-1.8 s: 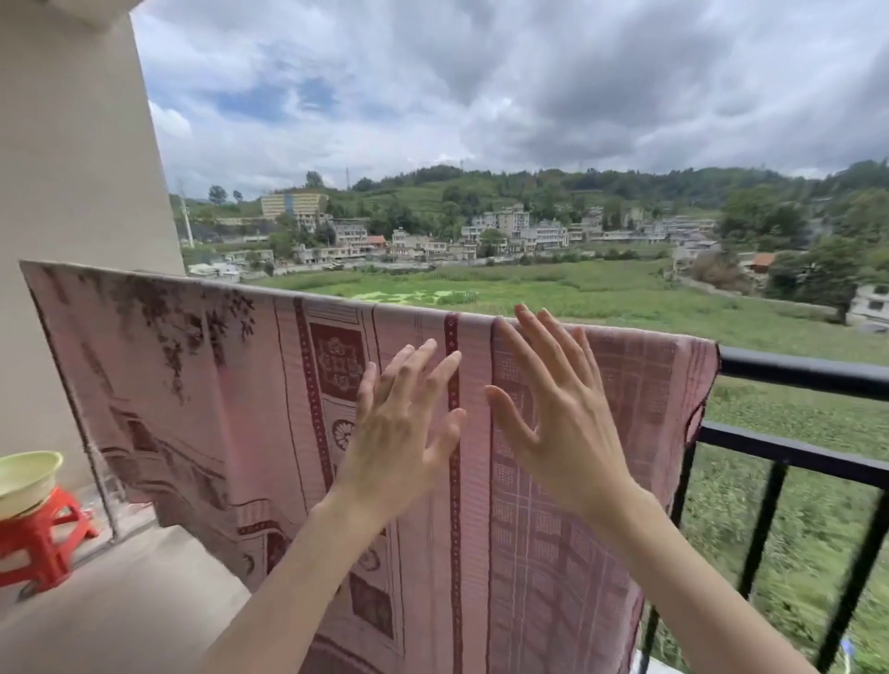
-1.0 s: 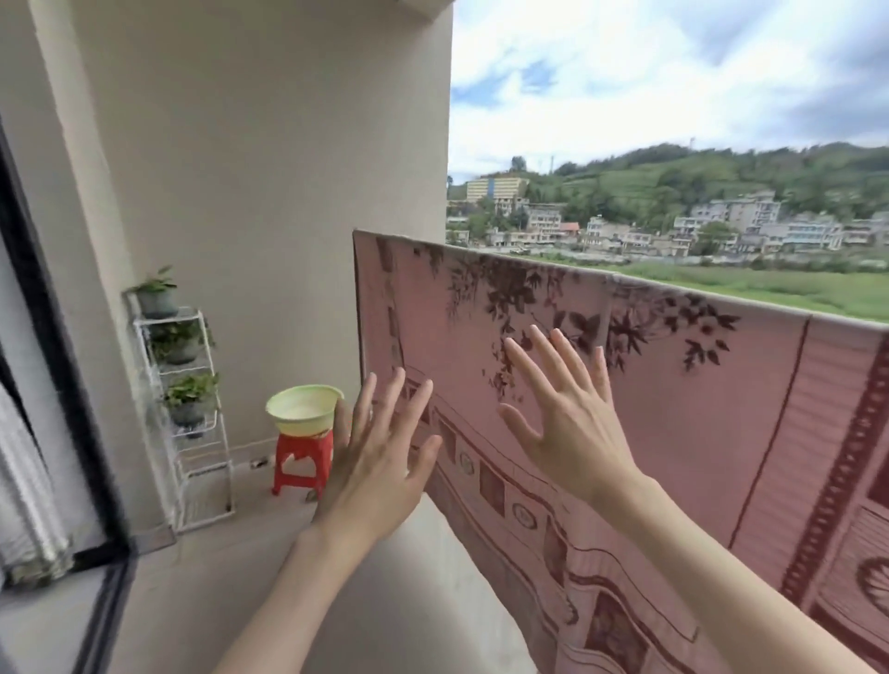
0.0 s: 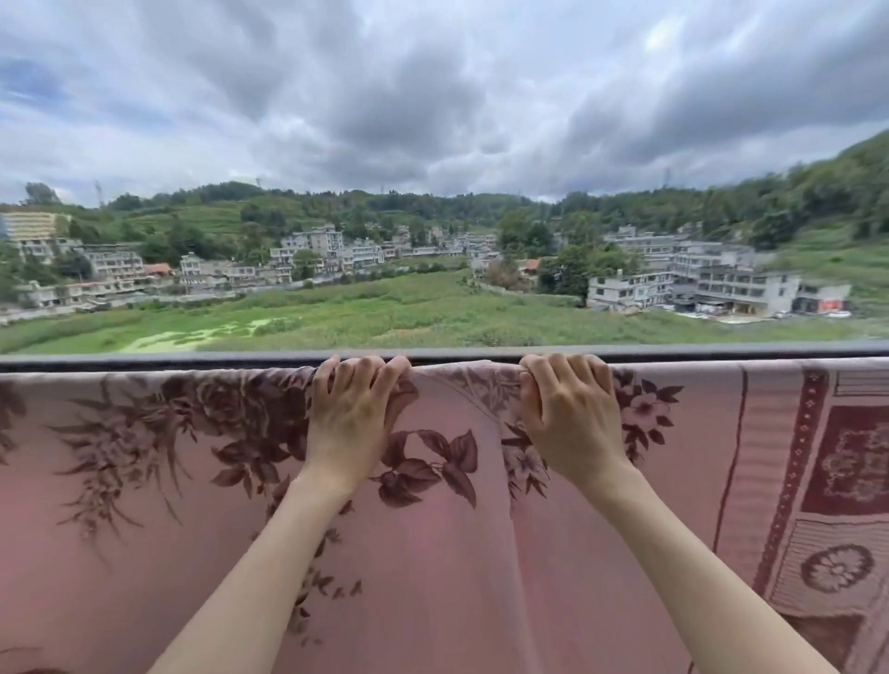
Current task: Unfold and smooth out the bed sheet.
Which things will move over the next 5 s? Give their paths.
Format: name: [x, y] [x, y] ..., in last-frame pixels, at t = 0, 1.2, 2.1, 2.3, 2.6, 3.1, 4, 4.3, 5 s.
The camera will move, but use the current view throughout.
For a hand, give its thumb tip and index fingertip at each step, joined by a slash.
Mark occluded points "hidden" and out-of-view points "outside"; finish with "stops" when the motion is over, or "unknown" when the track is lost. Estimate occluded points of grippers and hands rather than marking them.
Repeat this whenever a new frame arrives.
pink patterned bed sheet: [465, 535] [327, 538] [124, 525] [76, 525] [14, 525] outside outside outside outside
left hand: [393, 400]/[398, 367] [190, 394]/[200, 362] outside outside outside outside outside outside outside
right hand: [529, 373]/[531, 372] [254, 399]/[272, 373] outside outside outside outside outside outside outside

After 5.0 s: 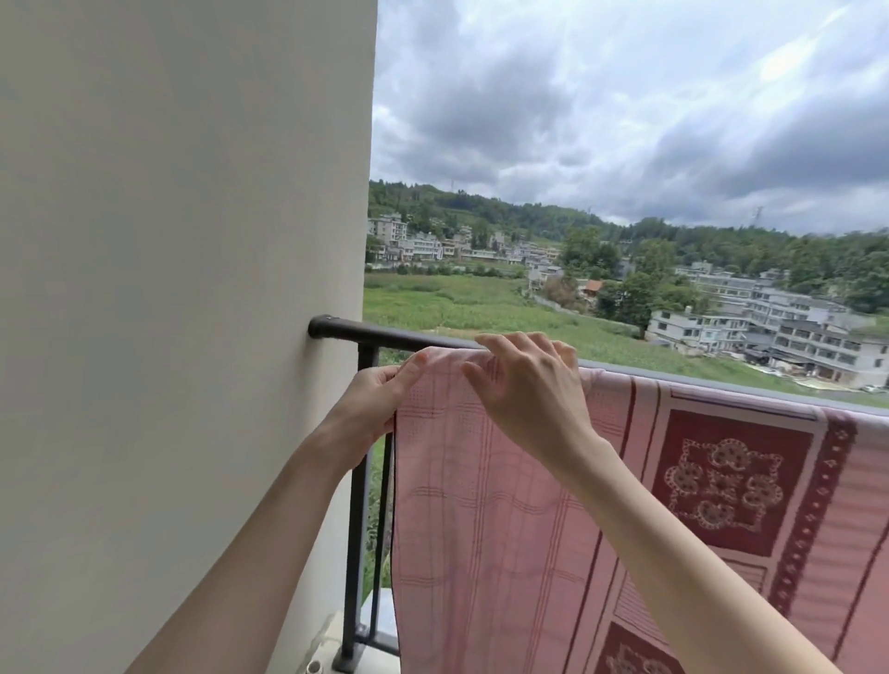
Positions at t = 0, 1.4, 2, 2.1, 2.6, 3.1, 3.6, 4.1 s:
pink patterned bed sheet: [660, 486] [603, 545] [572, 563] [554, 573] outside outside outside outside
left hand: [431, 356]/[442, 383] [409, 498]/[409, 481] [420, 620]/[415, 604] [422, 647]/[418, 622] outside outside outside outside
right hand: [463, 359]/[474, 337] [444, 623]/[447, 555] outside outside outside outside outside outside

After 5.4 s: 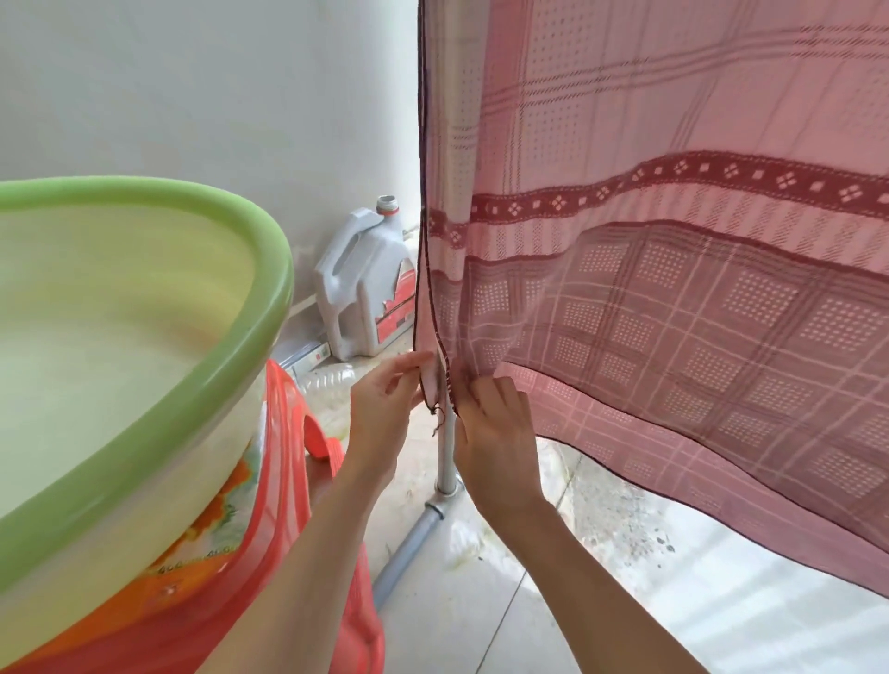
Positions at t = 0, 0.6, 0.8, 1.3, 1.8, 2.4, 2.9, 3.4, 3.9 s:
pink patterned bed sheet: [660, 236] [616, 207] [627, 211] [627, 204] [626, 216] [668, 221] [686, 230] [664, 231] [700, 226]
left hand: [419, 371]/[439, 360] [431, 373]/[423, 392] [425, 372]/[428, 360] [403, 374]/[410, 364] [417, 385]/[423, 385] [400, 368]/[405, 365] [399, 380]/[405, 374] [402, 367]/[410, 365] [397, 402]/[406, 411]
right hand: [476, 405]/[455, 371] [450, 414]/[437, 404] [519, 392]/[513, 391] [545, 386]/[538, 386] [485, 419]/[491, 409] [678, 414]/[631, 389] [733, 461]/[739, 455] [746, 450]/[726, 433] [740, 476]/[733, 468]

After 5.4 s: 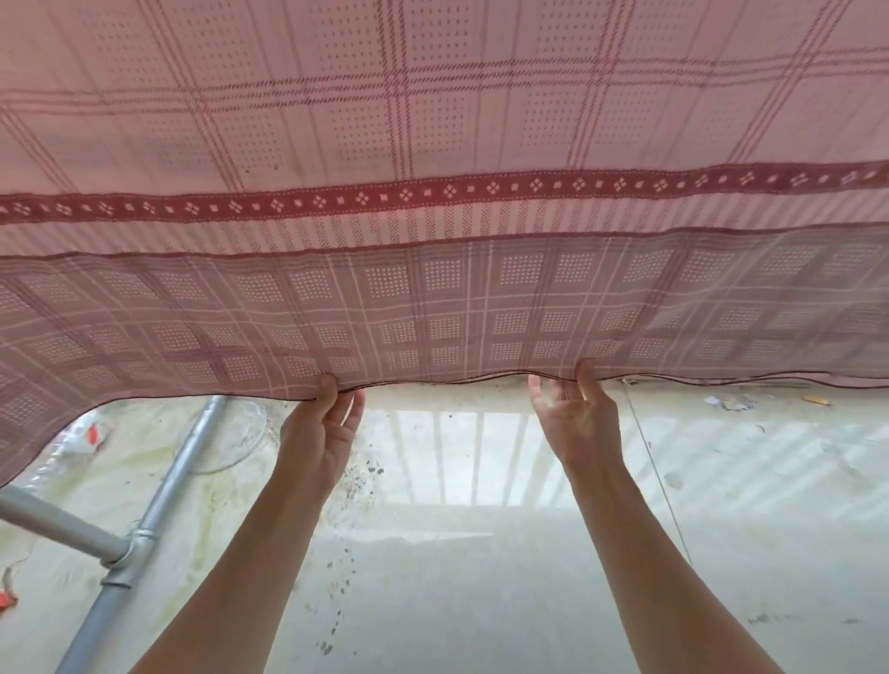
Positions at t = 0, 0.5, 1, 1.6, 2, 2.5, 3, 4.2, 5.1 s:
pink patterned bed sheet: [444, 195] [488, 181] [729, 149] [853, 178] [859, 189] outside outside outside outside
left hand: [336, 377]/[331, 364] [328, 393]/[320, 389] [583, 413]/[586, 406] [661, 395]/[664, 394] [643, 412]/[655, 406] [871, 399]/[877, 392] [830, 388]/[844, 390] outside outside
right hand: [571, 359]/[571, 342] [625, 380]/[624, 374] [866, 374]/[862, 374] [880, 388]/[887, 383] [857, 391]/[865, 384] outside outside outside outside

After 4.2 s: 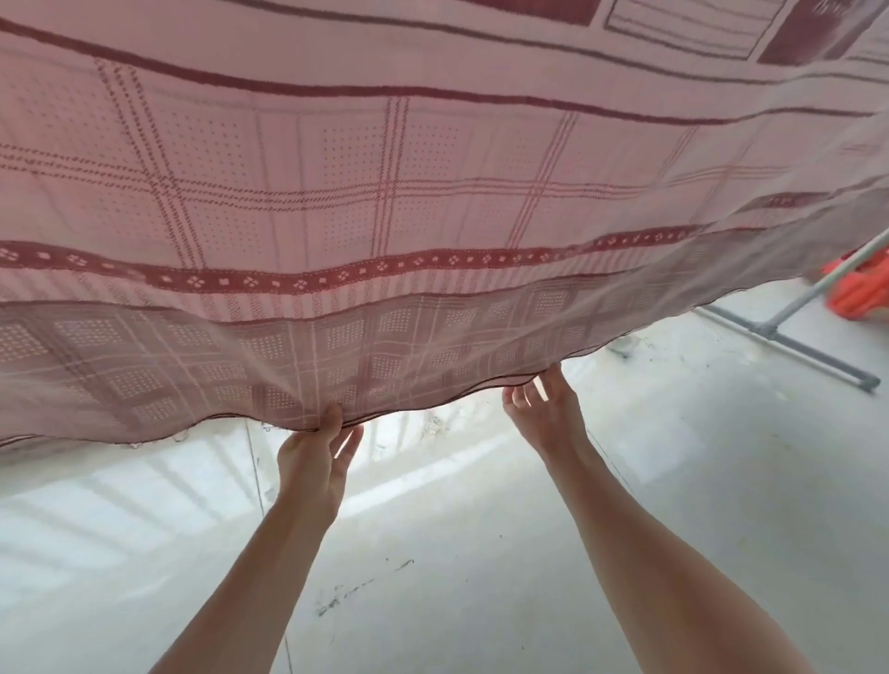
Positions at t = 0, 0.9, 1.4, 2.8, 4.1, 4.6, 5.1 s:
pink patterned bed sheet: [417, 195] [549, 197] [543, 208] [651, 203] [685, 178] [759, 191] [775, 195]
left hand: [345, 410]/[337, 404] [501, 334]/[502, 325] [477, 358]/[486, 358] [578, 331]/[584, 321] [695, 314]/[695, 304] [699, 306]/[703, 301] [731, 293]/[737, 289]
right hand: [532, 361]/[534, 355] [580, 315]/[594, 315] [579, 323]/[591, 322] [690, 311]/[692, 304] [765, 290]/[748, 290] [794, 287]/[790, 287] [784, 289]/[788, 286]

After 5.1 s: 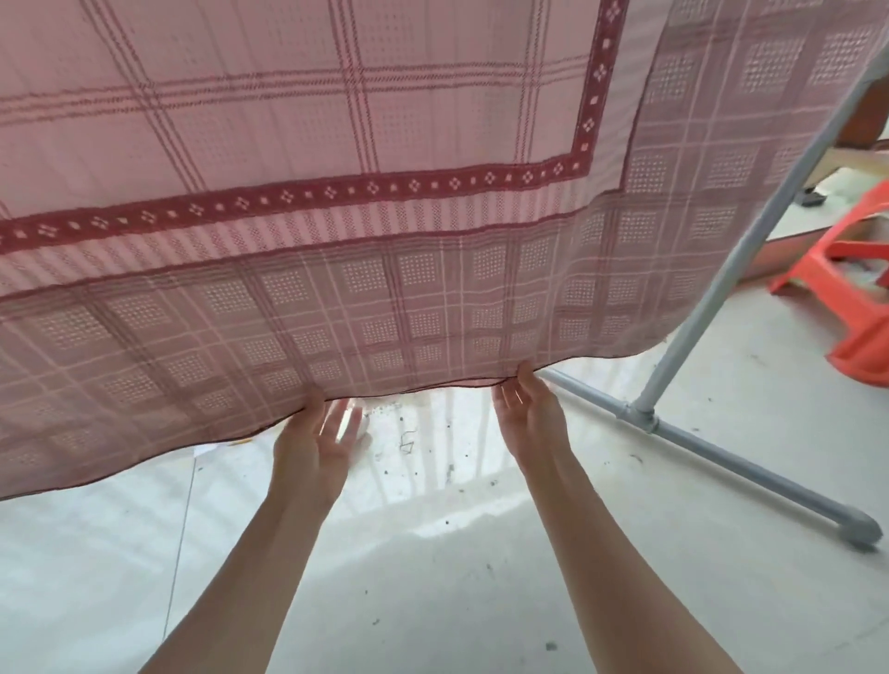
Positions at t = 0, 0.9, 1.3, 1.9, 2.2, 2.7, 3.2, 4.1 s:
pink patterned bed sheet: [389, 202] [443, 194] [464, 189] [485, 190] [500, 190] [501, 188] [492, 182] [484, 199]
left hand: [323, 387]/[327, 380] [462, 355]/[453, 346] [434, 359]/[433, 347] [462, 352]/[463, 342] [465, 358]/[474, 353] [447, 354]/[449, 350] [440, 358]/[444, 354] [494, 369]/[488, 360]
right hand: [511, 365]/[512, 359] [632, 311]/[606, 292] [659, 307]/[646, 307] [731, 306]/[687, 304] [688, 335]/[708, 331] [797, 326]/[703, 321] [710, 321]/[708, 316] [723, 323]/[716, 317]

